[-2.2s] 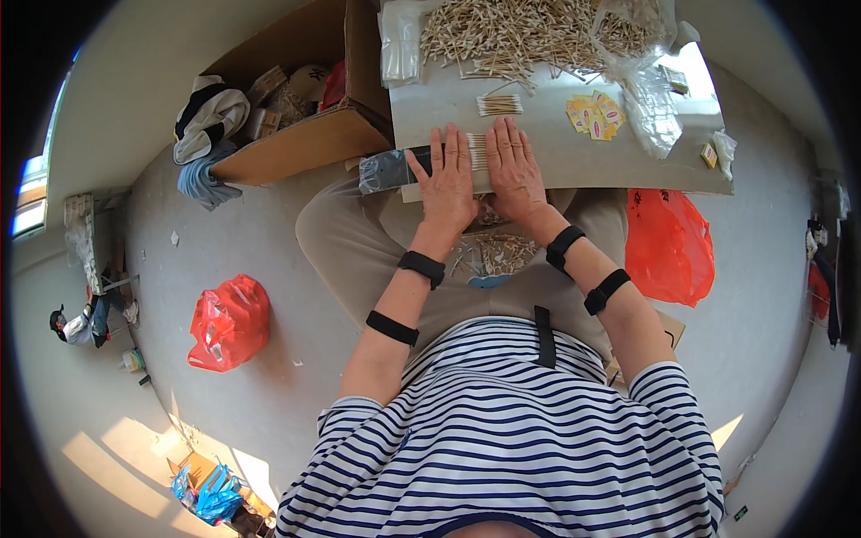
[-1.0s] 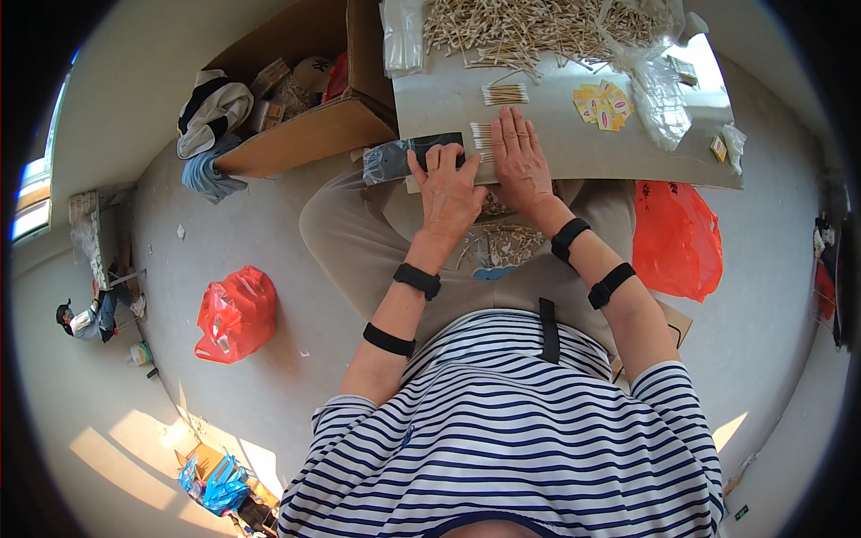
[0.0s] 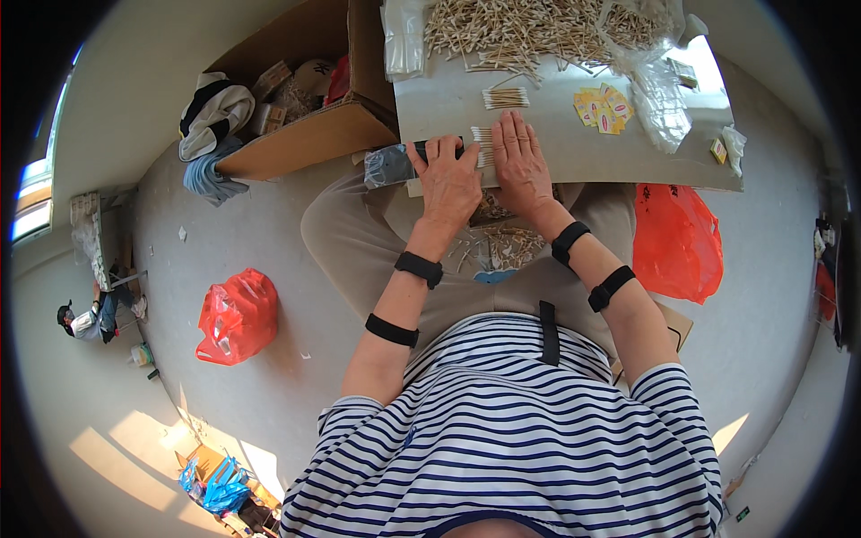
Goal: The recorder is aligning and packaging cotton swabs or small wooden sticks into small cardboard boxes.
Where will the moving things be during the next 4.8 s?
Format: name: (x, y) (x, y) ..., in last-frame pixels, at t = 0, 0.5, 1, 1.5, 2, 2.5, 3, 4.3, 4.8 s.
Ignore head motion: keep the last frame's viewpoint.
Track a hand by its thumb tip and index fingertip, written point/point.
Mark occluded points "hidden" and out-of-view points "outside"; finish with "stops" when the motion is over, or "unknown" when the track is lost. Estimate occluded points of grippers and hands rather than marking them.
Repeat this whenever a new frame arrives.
left hand: (475, 174)/(479, 149) (475, 168)/(478, 147) (475, 172)/(479, 150) (472, 163)/(477, 140) (469, 156)/(475, 139) (471, 155)/(476, 139) (466, 128)/(469, 126) (451, 172)/(427, 140) (426, 153)/(413, 153)

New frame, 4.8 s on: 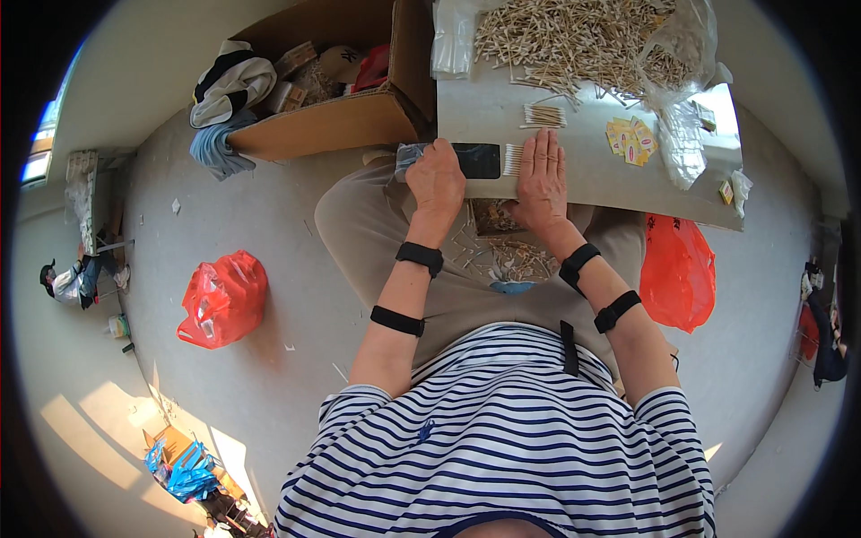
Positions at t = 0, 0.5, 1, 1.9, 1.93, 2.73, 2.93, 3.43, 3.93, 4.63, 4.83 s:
row of cotton swabs: (519, 159) (469, 156) (458, 161) (455, 160) (453, 161) (451, 161) stops
small yellow paper label: hidden hidden hidden hidden hidden hidden hidden hidden (632, 155) (523, 207) (502, 198)
small clear plastic bag: (410, 161) (413, 162) (435, 162) hidden hidden hidden hidden (423, 161) stops
left hand: (454, 156)/(442, 154) (458, 154)/(444, 158) (429, 129)/(417, 144) (433, 129)/(425, 151) (433, 129)/(424, 151) (432, 130)/(423, 153) (431, 130)/(422, 152) (394, 130)/(383, 140) (467, 171)/(456, 171) (527, 198)/(522, 194) (494, 190)/(491, 188)
right hand: (510, 201)/(532, 137) (467, 195)/(478, 135) (458, 202)/(472, 135) (445, 206)/(470, 132) (447, 207)/(474, 132) unknown

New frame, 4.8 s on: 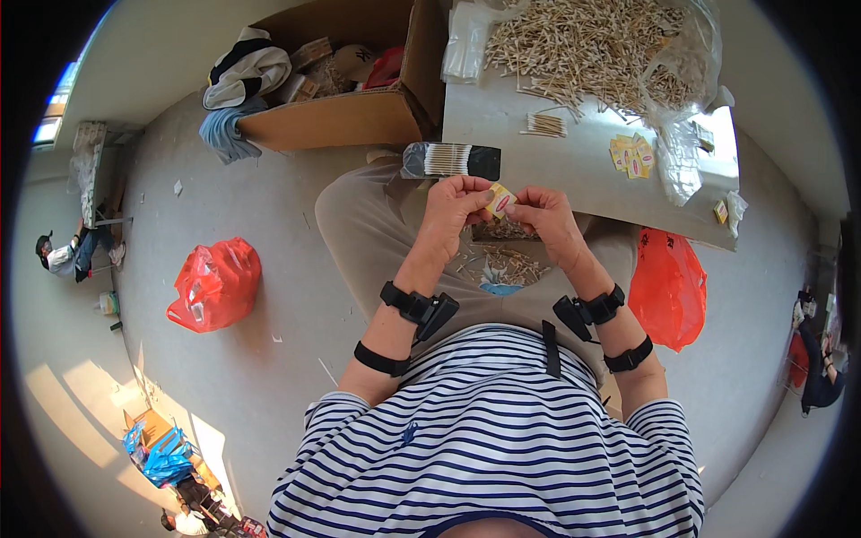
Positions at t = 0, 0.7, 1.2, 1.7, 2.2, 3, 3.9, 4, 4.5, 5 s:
small yellow paper label: (499, 200) (482, 167) (477, 166) (475, 166) (465, 165) (454, 163) (447, 163) stops
left hand: (492, 192)/(489, 190) (406, 137)/(396, 146) (433, 132)/(423, 158) (435, 132)/(423, 156) (432, 132)/(425, 157) (432, 133)/(424, 156) (434, 136)/(427, 153) (430, 138)/(428, 153) (431, 147)/(437, 152) (423, 145)/(424, 149)
right hand: (507, 210)/(509, 209) (490, 168)/(493, 175) (487, 166)/(491, 175) (484, 165)/(490, 169) (473, 163)/(482, 170) (458, 186)/(480, 154) (444, 217)/(457, 145) (444, 217)/(455, 145) unknown

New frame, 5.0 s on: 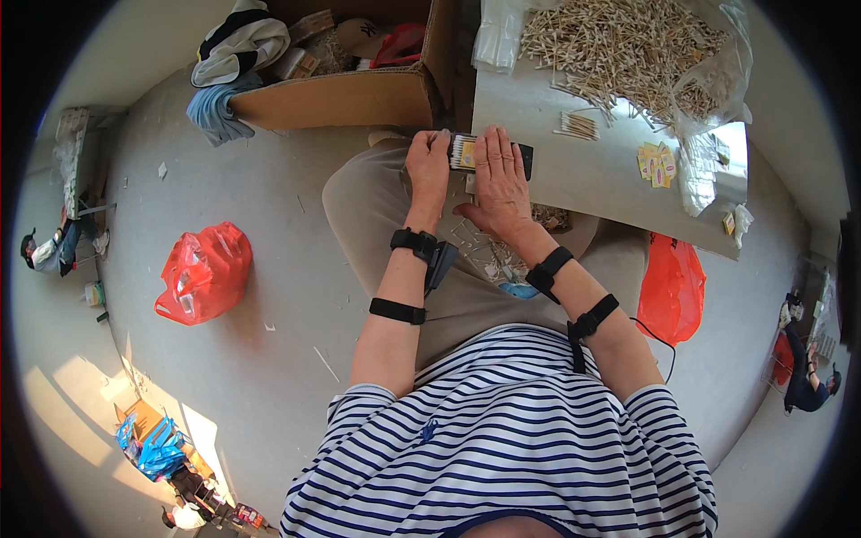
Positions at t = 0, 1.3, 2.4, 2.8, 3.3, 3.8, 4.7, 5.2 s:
left hand: (443, 133)/(442, 137) (561, 188)/(564, 153) (560, 207)/(566, 161) (557, 205)/(564, 159) (557, 208)/(563, 162) (556, 206)/(563, 159) (562, 220)/(570, 153) (560, 221)/(570, 154)
right hand: (462, 208)/(483, 134) (575, 157)/(576, 154) (579, 147)/(579, 144) (575, 151)/(571, 150) (581, 130)/(583, 129) (577, 148)/(575, 144) (579, 158)/(578, 153) (578, 136)/(580, 134)

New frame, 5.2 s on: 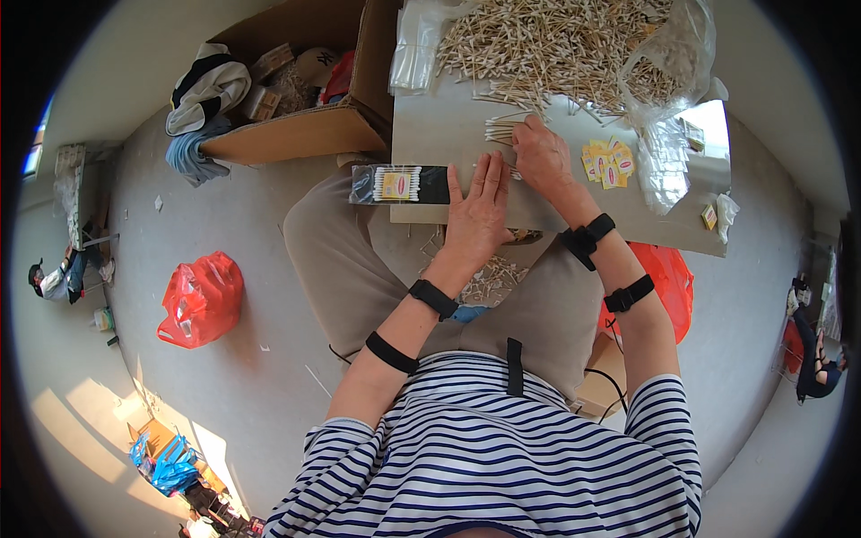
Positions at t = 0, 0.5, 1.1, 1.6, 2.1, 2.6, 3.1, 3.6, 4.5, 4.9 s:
row of cotton swabs: (504, 130) (504, 130) (504, 129) (506, 132) (507, 148) (505, 135) (506, 158) (505, 157) (502, 152) (509, 157)
right hand: (518, 143)/(520, 141) (519, 136)/(520, 132) (520, 142)/(519, 137) (524, 148)/(522, 145) (517, 151)/(513, 149) (516, 137)/(514, 135) (517, 149)/(515, 143) (517, 141)/(516, 139) (514, 139)/(514, 137) (519, 202)/(526, 143)

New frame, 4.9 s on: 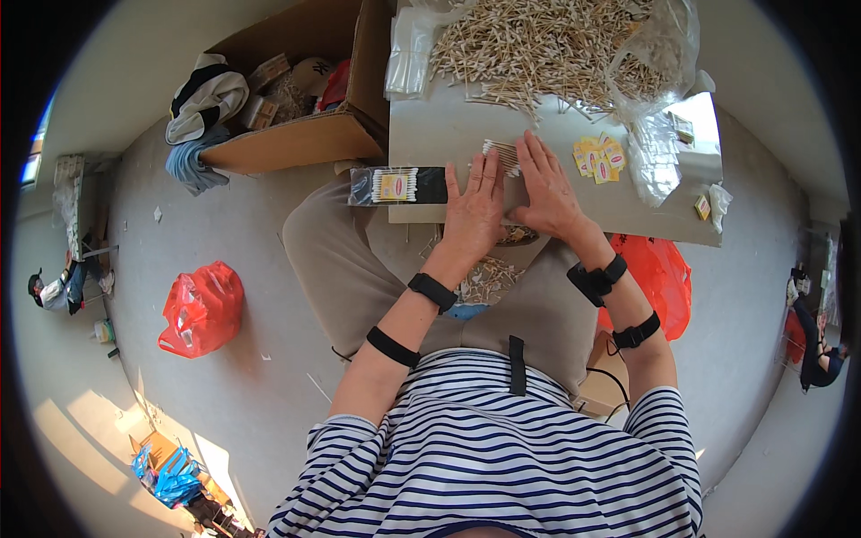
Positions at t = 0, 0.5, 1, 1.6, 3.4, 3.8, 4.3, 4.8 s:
row of cotton swabs: (503, 157) (500, 155) (482, 179) (475, 177) stops
left hand: (500, 230)/(500, 164) (490, 220)/(499, 160) (481, 238)/(480, 167) (466, 235)/(460, 166) (454, 180)/(455, 181) (456, 180)/(453, 179) (452, 188)/(455, 181) (453, 191)/(452, 186)

